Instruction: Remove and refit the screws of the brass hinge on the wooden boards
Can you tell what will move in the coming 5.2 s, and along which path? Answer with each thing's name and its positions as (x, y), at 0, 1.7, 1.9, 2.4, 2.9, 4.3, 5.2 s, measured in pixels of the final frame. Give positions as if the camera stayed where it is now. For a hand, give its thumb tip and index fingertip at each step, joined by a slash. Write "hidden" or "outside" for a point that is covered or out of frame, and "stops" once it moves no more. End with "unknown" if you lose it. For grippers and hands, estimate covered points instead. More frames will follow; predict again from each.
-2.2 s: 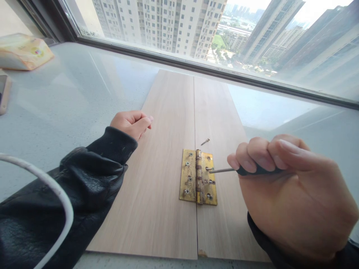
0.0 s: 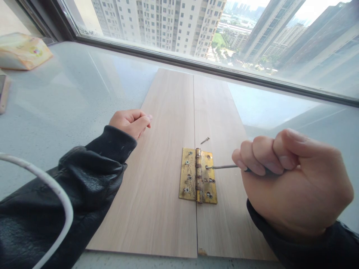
black-handled screwdriver: (246, 167) (250, 166) (246, 161) (248, 162) (250, 167) (161, 129) (203, 145)
left hand: (152, 117)/(148, 128) (153, 118)/(149, 128) (152, 117)/(149, 128) (152, 117)/(149, 128) (152, 117)/(148, 128) (160, 126)/(157, 127) (175, 139)/(179, 143)
right hand: (278, 131)/(293, 169) (243, 171)/(241, 171) (245, 166)/(236, 155) (247, 168)/(246, 162) (251, 169)/(243, 164) (225, 170)/(227, 173) (218, 152)/(211, 130)

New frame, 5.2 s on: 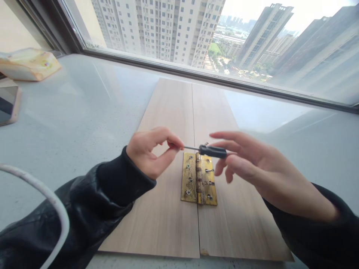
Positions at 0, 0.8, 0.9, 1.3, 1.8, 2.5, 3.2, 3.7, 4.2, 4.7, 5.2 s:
black-handled screwdriver: (202, 150) (247, 162) (246, 162) (243, 166) (257, 164) (228, 179) (231, 150) (238, 163) (249, 183) (238, 181) (235, 180)
metal screw: (209, 170) (210, 170) (209, 170) (210, 171) (210, 170) (210, 170) (202, 144) stops
left hand: (177, 145)/(180, 148) (169, 135)/(170, 136) (169, 134)/(170, 137) (170, 136)/(170, 138) (171, 136)/(170, 140) (171, 137)/(171, 141) stops
right hand: (215, 156)/(209, 136) (238, 155)/(243, 166) (239, 154)/(244, 165) (241, 171)/(234, 160) (236, 166)/(237, 163) (219, 170)/(215, 175) (212, 150)/(216, 150) unknown

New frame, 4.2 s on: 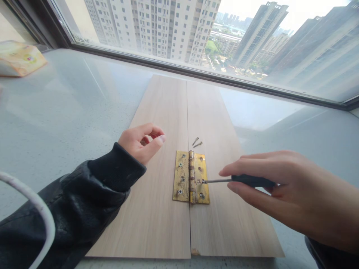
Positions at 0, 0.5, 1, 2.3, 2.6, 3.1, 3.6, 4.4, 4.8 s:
black-handled screwdriver: (240, 180) (229, 179) (225, 178) (219, 180) (226, 189) (227, 182) (228, 176) (230, 185) (225, 186)
right hand: (227, 179)/(222, 176) (225, 180)/(230, 184) (220, 174)/(224, 178) (233, 169)/(223, 168) (227, 182)/(218, 181) (240, 170)/(230, 175) (250, 158)/(241, 162) (262, 168)/(234, 182) (233, 174)/(234, 184)

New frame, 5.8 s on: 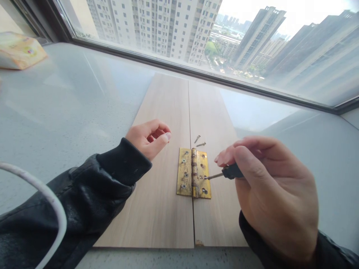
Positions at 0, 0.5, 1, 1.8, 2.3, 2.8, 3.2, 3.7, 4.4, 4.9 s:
black-handled screwdriver: (230, 172) (230, 167) (231, 170) (233, 175) (235, 179) (234, 174) (230, 170) (229, 173) (230, 183) (232, 176)
right hand: (233, 151)/(228, 152) (240, 142)/(236, 161) (230, 186)/(228, 199) (241, 161)/(237, 186) (225, 164)/(229, 170) (234, 177)/(237, 172) (227, 172)/(228, 154) (228, 175)/(245, 161) (238, 206)/(225, 178) (263, 184)/(238, 166)

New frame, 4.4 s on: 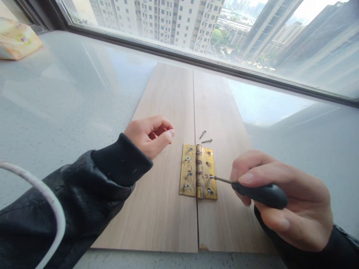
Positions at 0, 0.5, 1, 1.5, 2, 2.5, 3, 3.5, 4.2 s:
black-handled screwdriver: (244, 188) (247, 181) (251, 182) (252, 179) (251, 180) (224, 186) (256, 169) (252, 175) (248, 182)
right hand: (255, 218)/(238, 182) (289, 193)/(256, 169) (267, 211)/(266, 177) (280, 208)/(267, 171) (305, 203)/(246, 176) (246, 174)/(220, 176) (278, 145)/(248, 154) (293, 160)/(271, 168) (284, 196)/(251, 179)

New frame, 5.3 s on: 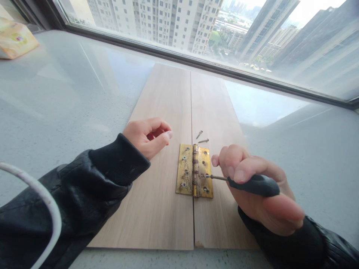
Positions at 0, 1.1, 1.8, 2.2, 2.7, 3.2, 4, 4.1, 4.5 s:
black-handled screwdriver: (241, 182) (240, 193) (240, 186) (244, 185) (242, 173) (245, 181) (288, 170) (290, 181) (228, 182)
right hand: (280, 213)/(238, 182) (297, 216)/(226, 189) (290, 196)/(236, 181) (293, 239)/(244, 181) (284, 181)/(254, 159) (293, 209)/(254, 176) (283, 183)/(266, 172) (246, 181)/(254, 182) (210, 177)/(221, 184)

